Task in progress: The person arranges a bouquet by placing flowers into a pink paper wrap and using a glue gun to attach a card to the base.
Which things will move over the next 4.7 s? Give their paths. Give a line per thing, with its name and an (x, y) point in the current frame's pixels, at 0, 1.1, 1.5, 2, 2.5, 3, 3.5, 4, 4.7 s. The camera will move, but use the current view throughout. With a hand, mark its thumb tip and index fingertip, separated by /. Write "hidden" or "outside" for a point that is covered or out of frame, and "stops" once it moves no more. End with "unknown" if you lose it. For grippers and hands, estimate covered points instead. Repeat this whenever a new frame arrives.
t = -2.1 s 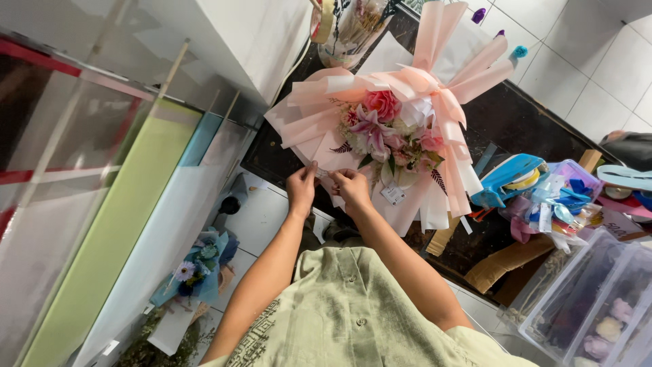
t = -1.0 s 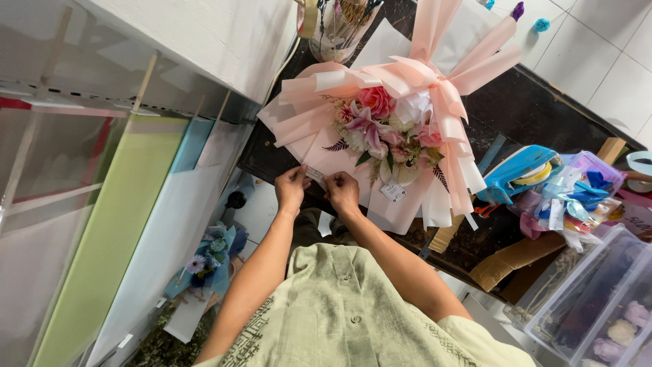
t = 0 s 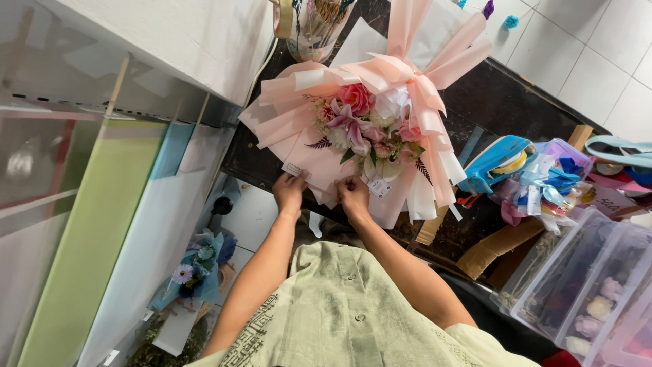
pink paper-wrapped flower bouquet: (372, 120) (374, 120) (375, 117) (372, 119) (371, 126) (378, 124) (383, 121) (393, 110) (431, 78)
small white card: (378, 187) (378, 187) (378, 187) (378, 187) (378, 187) (378, 187) (349, 199) (314, 206) (325, 205)
left hand: (311, 169)/(300, 165) (326, 175)/(320, 175) (339, 181)/(331, 182) (324, 179)/(325, 186) (290, 126)/(275, 112) (309, 123)/(296, 124) (352, 204)/(334, 184) (306, 201)/(301, 203) (316, 202)/(311, 201)
right hand: (336, 182)/(337, 187) (467, 85)/(466, 78) (445, 102)/(398, 62) (442, 116)/(395, 65) (431, 110)/(407, 70) (442, 123)/(423, 75) (450, 132)/(439, 80) (468, 130)/(465, 75) (494, 90)/(525, 48)

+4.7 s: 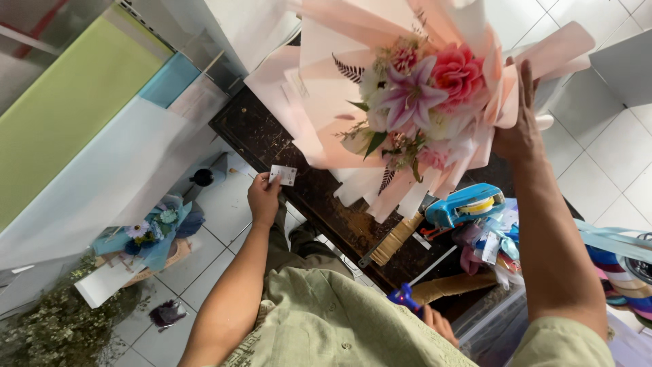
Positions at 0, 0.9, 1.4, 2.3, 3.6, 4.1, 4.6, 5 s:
pink paper-wrapped flower bouquet: (418, 102) (360, 96) (365, 120) (355, 101) (432, 138) (429, 135) (423, 127) (423, 124)
small white card: (283, 175) (242, 138) (205, 104) hidden hidden hidden (359, 99) (403, 164)
left hand: (280, 179)/(276, 179) (284, 148)/(292, 125) (228, 115)/(222, 115) (316, 169)/(309, 154) (389, 198)/(381, 155) (402, 169)/(386, 151) (352, 116)/(348, 118) (402, 168)/(394, 168)
right hand: (463, 117)/(491, 78) (391, 174)/(415, 146) (393, 182)/(423, 152) (350, 189)/(404, 167) (402, 209)/(391, 195) (403, 179)/(405, 174) (430, 191)/(443, 188) (434, 164)/(440, 162)

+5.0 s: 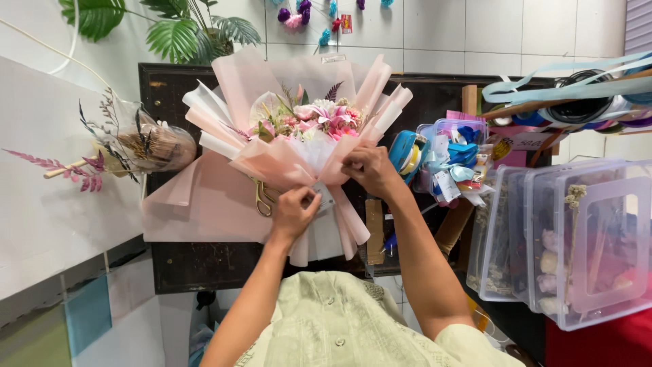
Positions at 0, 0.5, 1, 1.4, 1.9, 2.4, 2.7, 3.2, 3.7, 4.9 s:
small white card: (321, 198) (303, 204) (290, 196) (285, 200) (310, 228) (300, 228) (302, 224) (296, 232) (299, 248) (362, 245)
blue glue gun: (391, 243) (391, 243) (391, 243) (391, 243) (391, 243) (391, 243) (391, 243) (391, 243) (391, 243) (412, 239)
left hand: (323, 203)/(317, 208) (306, 210)/(304, 212) (293, 198)/(288, 195) (288, 204)/(285, 200) (314, 232)/(310, 230) (296, 234)/(290, 225) (298, 228)/(291, 213) (297, 223)/(297, 220) (298, 242)/(298, 238) (354, 238)/(351, 232)
right hand: (342, 177)/(345, 173) (351, 205)/(350, 199) (318, 200)/(322, 195) (316, 200)/(324, 190) (335, 212)/(337, 206) (303, 227)/(305, 222) (303, 224)/(305, 220) (302, 227)/(306, 224) (305, 245)/(307, 245) (408, 265)/(414, 260)

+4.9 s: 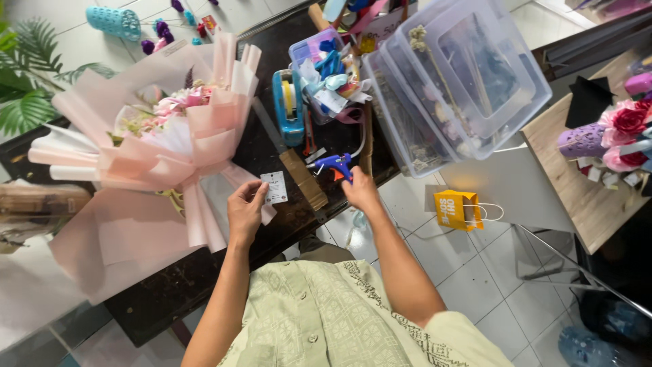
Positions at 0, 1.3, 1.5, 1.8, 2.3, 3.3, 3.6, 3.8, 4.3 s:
small white card: (273, 188) (233, 199) (237, 202) (238, 195) (277, 179) stops
left hand: (267, 187)/(265, 185) (227, 198)/(226, 196) (236, 199)/(234, 197) (235, 195)/(233, 191) (196, 197)/(196, 193) (168, 181)/(161, 175) (227, 183)/(225, 179) (228, 185)/(220, 173) (222, 181)/(220, 174)
right hand: (343, 188)/(348, 182) (334, 167)/(351, 166) (316, 177)/(325, 175) (248, 187)/(247, 181) (273, 168)/(276, 162) (216, 150)/(212, 140) (207, 123)/(204, 113) (206, 131)/(207, 124) (217, 136)/(212, 132)

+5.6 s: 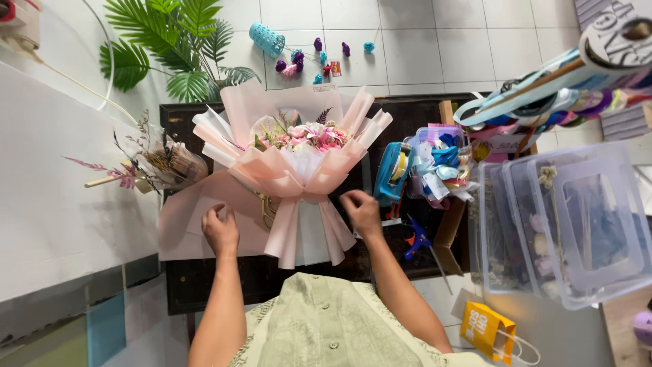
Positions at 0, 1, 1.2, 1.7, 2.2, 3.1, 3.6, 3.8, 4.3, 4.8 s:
left hand: (230, 209)/(222, 206) (286, 213)/(283, 207) (292, 206)/(287, 204) (286, 197)/(284, 201) (290, 192)/(291, 202) (275, 258)/(267, 236) (283, 273)/(272, 243) (302, 280)/(272, 241) (302, 286)/(271, 242) (307, 283)/(268, 243)
right hand: (339, 199)/(337, 197) (319, 203)/(324, 199) (315, 199)/(318, 204) (318, 196)/(324, 195) (314, 194)/(324, 190) (362, 237)/(369, 234) (360, 241)/(363, 221) stops

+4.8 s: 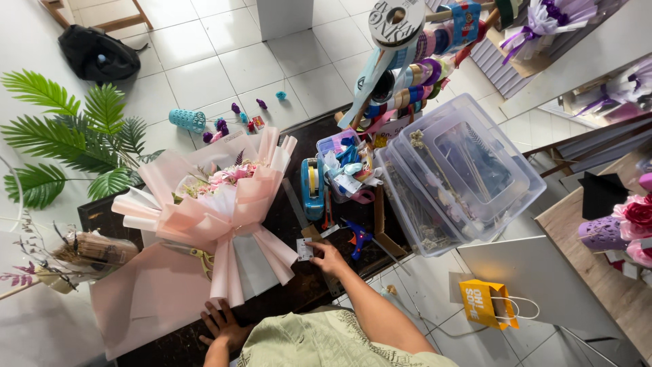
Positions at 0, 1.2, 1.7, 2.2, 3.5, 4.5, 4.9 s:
left hand: (269, 323)/(219, 299) (271, 313)/(217, 297) (276, 301)/(212, 297) (278, 308)/(211, 298) stops
right hand: (307, 263)/(300, 244) (310, 266)/(304, 250) (311, 263)/(305, 251) (311, 258)/(306, 251) (316, 225)/(318, 223) (310, 203)/(314, 208) (311, 205)/(313, 214)

